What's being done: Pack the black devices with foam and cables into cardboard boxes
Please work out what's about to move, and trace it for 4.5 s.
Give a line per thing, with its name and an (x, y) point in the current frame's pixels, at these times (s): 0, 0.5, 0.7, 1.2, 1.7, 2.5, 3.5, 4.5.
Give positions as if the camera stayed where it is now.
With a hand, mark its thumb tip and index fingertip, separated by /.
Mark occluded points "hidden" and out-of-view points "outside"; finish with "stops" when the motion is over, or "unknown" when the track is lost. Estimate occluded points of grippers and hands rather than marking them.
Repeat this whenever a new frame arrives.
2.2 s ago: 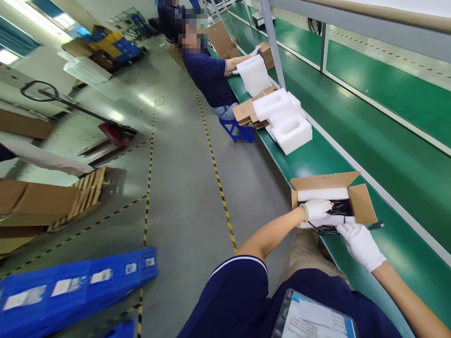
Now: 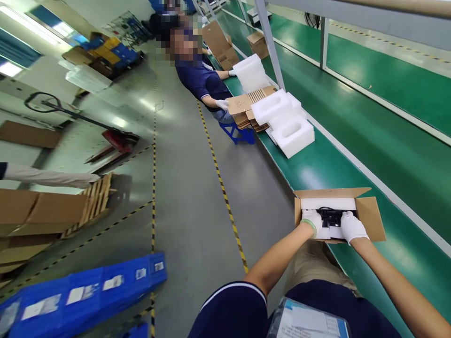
printed cardboard box with foam lining: (334, 216) (334, 215) (335, 215) (338, 215) (331, 216) (334, 225) (334, 218) (334, 194)
black coiled cable: (330, 218) (337, 219) (336, 220) (343, 219) (338, 218) hidden hidden hidden
left hand: (322, 223)/(316, 218) (323, 224)/(315, 217) (311, 226)/(309, 216) (331, 231)/(336, 215) (337, 225)/(337, 218) unknown
right hand: (345, 219)/(343, 217) (331, 218)/(330, 214) (330, 219)/(328, 213) (348, 234)/(343, 226) (337, 241)/(343, 225) (361, 238)/(363, 233) (362, 238)/(362, 226) (336, 218)/(334, 219)

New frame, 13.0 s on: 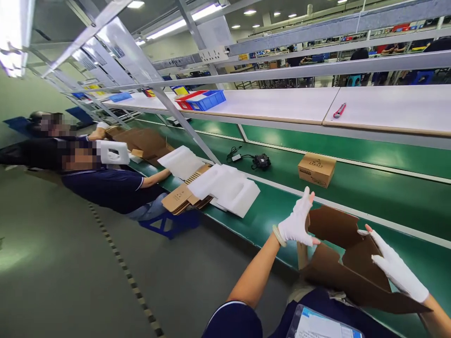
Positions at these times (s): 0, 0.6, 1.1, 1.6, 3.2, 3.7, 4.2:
folding cardboard box: (347, 260) (347, 244) (336, 244) (336, 241) (337, 217) (325, 216) (326, 213)
left hand: (320, 248)/(312, 195) (316, 226)/(317, 202) (307, 207)/(310, 202) (326, 229)/(323, 209) (299, 198)/(300, 199) (306, 217)/(302, 217) (294, 215)/(295, 216)
right hand: (372, 250)/(368, 226) (319, 251)/(318, 237) (324, 238)/(324, 244) (358, 236)/(373, 231) (372, 220)/(363, 219) (350, 223)/(353, 221) (358, 201)/(361, 194)

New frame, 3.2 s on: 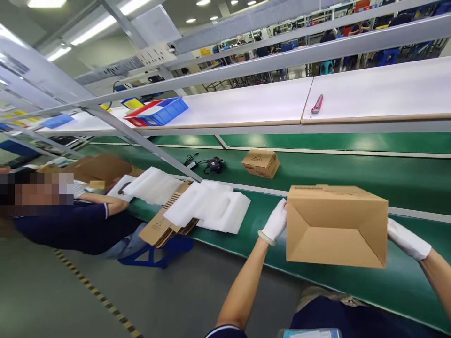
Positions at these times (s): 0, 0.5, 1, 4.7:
folding cardboard box: (337, 226) (323, 221) (325, 220) (311, 219)
left hand: (292, 210)/(294, 208) (303, 225)/(300, 224) (291, 223)/(293, 222) outside
right hand: (374, 221)/(363, 218) (349, 220)/(352, 216) (354, 198)/(356, 188) outside

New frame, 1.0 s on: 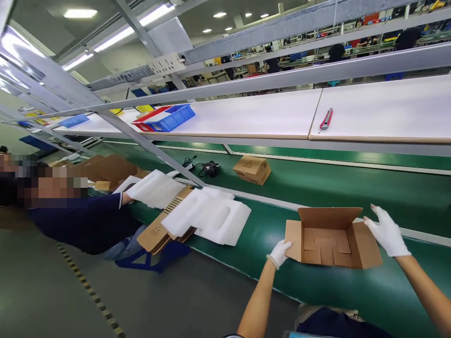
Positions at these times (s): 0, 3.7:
folding cardboard box: (331, 239) (315, 237)
left hand: (294, 241)/(296, 239) outside
right hand: (365, 220)/(367, 208) outside

